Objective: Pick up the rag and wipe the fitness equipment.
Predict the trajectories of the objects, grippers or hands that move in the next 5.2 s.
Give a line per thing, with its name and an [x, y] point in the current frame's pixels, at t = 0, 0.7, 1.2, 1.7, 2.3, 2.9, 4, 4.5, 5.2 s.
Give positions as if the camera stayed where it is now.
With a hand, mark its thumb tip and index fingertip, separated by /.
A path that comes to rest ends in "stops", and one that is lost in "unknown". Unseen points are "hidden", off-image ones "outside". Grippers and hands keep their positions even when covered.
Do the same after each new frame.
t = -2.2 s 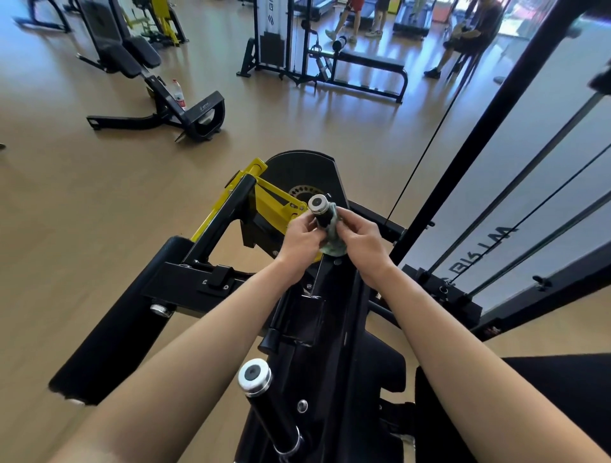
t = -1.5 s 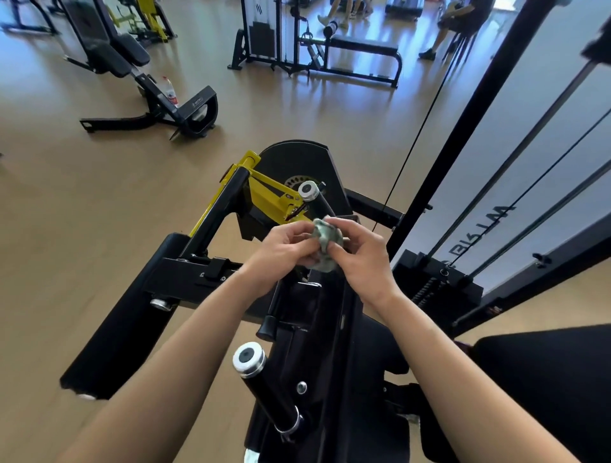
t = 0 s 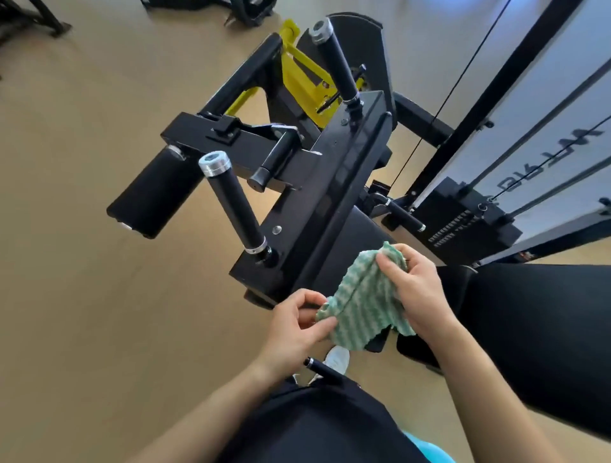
green striped rag: [366, 300] [297, 275] [317, 253] [345, 192] [371, 140] [323, 235] [375, 131] [337, 202] [350, 230]
left hand: [334, 321]/[325, 311] [278, 306]/[270, 314] [260, 303]/[265, 316] [325, 224]/[318, 192] [326, 192]/[311, 174] [324, 189]/[310, 174] stops
right hand: [379, 255]/[375, 260] [295, 264]/[326, 250] [325, 224]/[348, 221] [357, 172]/[375, 173] [398, 107]/[382, 114] [315, 225]/[347, 215] [385, 105]/[379, 111] [339, 184]/[361, 185] [349, 212]/[346, 210]

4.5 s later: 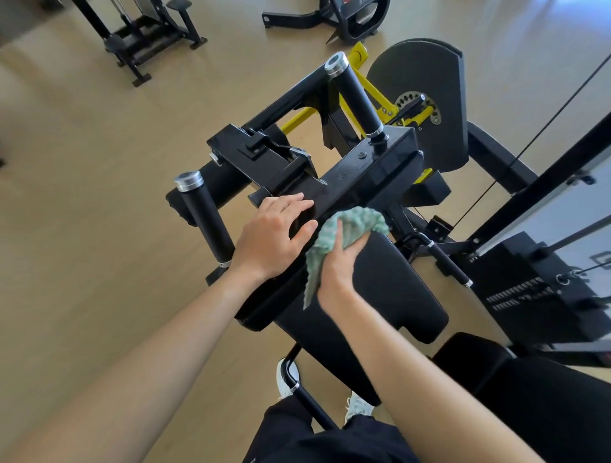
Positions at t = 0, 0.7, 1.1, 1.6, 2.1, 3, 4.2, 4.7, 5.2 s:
green striped rag: [336, 235] [341, 267] [395, 210] [369, 216] [414, 177] [332, 272] [268, 309] [252, 341] [219, 304]
left hand: [311, 220]/[309, 202] [309, 220]/[309, 202] [310, 219]/[308, 202] [311, 220]/[310, 204] [310, 221]/[309, 203] [310, 220]/[310, 201] [237, 333]/[238, 326] [249, 340]/[253, 343] [220, 298]/[209, 298]
right hand: [337, 218]/[370, 223] [345, 249]/[343, 246] [397, 199]/[407, 186] [373, 215]/[384, 195] [423, 156]/[438, 152] [347, 248]/[320, 249] [247, 330]/[287, 292] [257, 343]/[265, 322] [253, 335]/[270, 300]

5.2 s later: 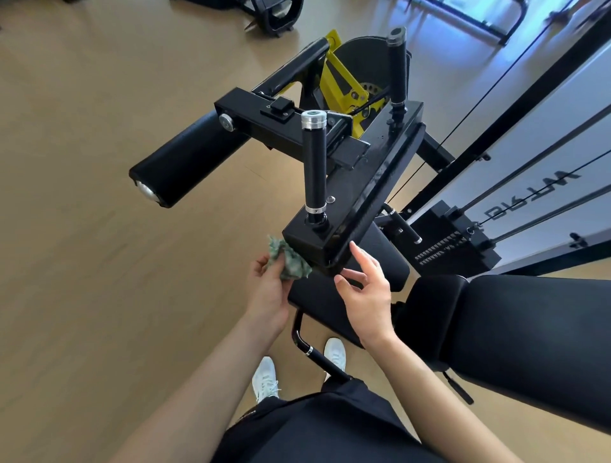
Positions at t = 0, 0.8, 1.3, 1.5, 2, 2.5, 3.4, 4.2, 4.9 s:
green striped rag: [288, 260] [300, 276] [432, 313] [466, 328] [510, 364] [540, 362] outside outside outside
left hand: [286, 255]/[276, 255] [301, 275]/[297, 263] [430, 313]/[427, 307] [455, 331]/[457, 332] [496, 335]/[503, 329] [569, 367]/[569, 366] outside outside outside
right hand: [337, 278]/[352, 243] [333, 320]/[343, 280] [412, 337]/[422, 311] [465, 356]/[485, 326] [515, 383]/[528, 379] [524, 365]/[558, 340] outside outside outside

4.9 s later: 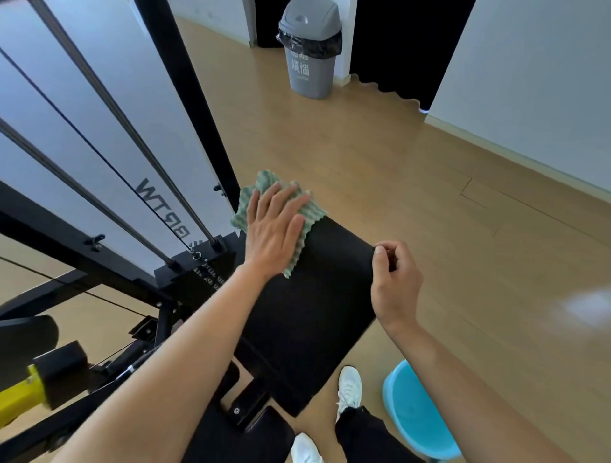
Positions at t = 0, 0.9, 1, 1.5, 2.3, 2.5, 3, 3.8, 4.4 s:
green striped rag: [276, 218] [315, 280] [312, 289] [250, 264] [264, 274] [263, 227] [321, 246] [359, 288] [320, 346]
left hand: [297, 211]/[306, 195] [356, 314]/[343, 274] [345, 317]/[338, 279] [259, 246]/[237, 233] [281, 268]/[271, 257] [276, 212]/[269, 197] [370, 270]/[383, 255] [361, 340]/[355, 327] [315, 374]/[310, 359]
right hand: [381, 250]/[374, 252] [353, 271]/[350, 257] [347, 262]/[352, 238] [338, 255]/[352, 233] [348, 254]/[358, 237] [348, 255]/[361, 237] [398, 264]/[397, 252] [370, 318]/[397, 285] [334, 371]/[323, 349]

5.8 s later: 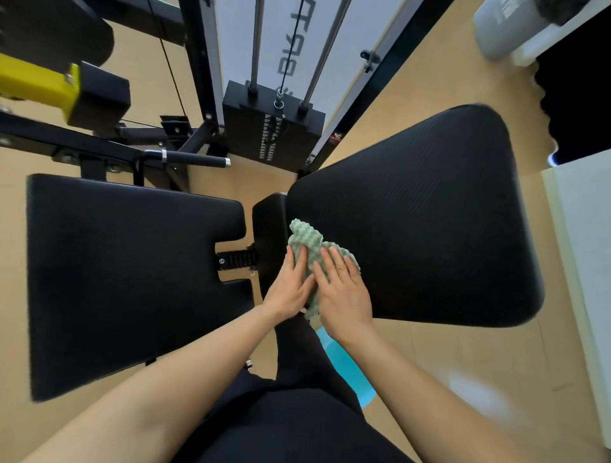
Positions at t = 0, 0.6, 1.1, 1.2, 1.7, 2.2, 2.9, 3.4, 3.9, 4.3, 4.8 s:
green striped rag: [316, 258] [337, 222] [364, 221] [372, 195] [315, 231] [283, 234] [276, 279] [267, 219] [270, 276] [268, 219] [276, 212]
left hand: [318, 270]/[303, 240] [335, 241]/[319, 209] [354, 236]/[347, 199] [360, 206]/[355, 170] [314, 252]/[295, 229] [287, 242]/[268, 229] [286, 297]/[269, 287] [261, 227]/[253, 222] [266, 284]/[258, 283] [260, 228]/[252, 223] [265, 195]/[271, 196]
right hand: [316, 294]/[319, 254] [336, 257]/[347, 219] [363, 262]/[380, 222] [368, 235]/[386, 195] [310, 257]/[308, 221] [287, 254]/[278, 220] [291, 307]/[268, 274] [263, 235]/[255, 206] [269, 295]/[255, 269] [262, 234]/[256, 205] [271, 206]/[280, 188]

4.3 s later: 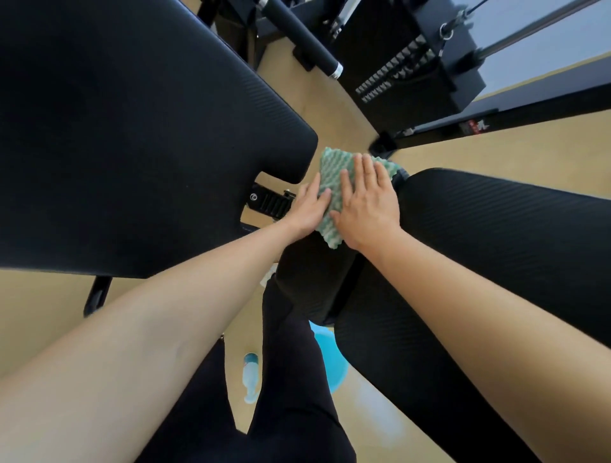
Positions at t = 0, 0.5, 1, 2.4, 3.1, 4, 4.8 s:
green striped rag: [347, 187] [363, 184] [452, 189] outside outside outside outside
left hand: [328, 189]/[318, 174] [362, 151]/[363, 155] [434, 172]/[439, 172] outside outside [492, 432]/[479, 423] [441, 444]/[433, 440]
right hand: [332, 204]/[349, 160] [370, 176]/[394, 158] [487, 180]/[492, 182] outside outside outside outside

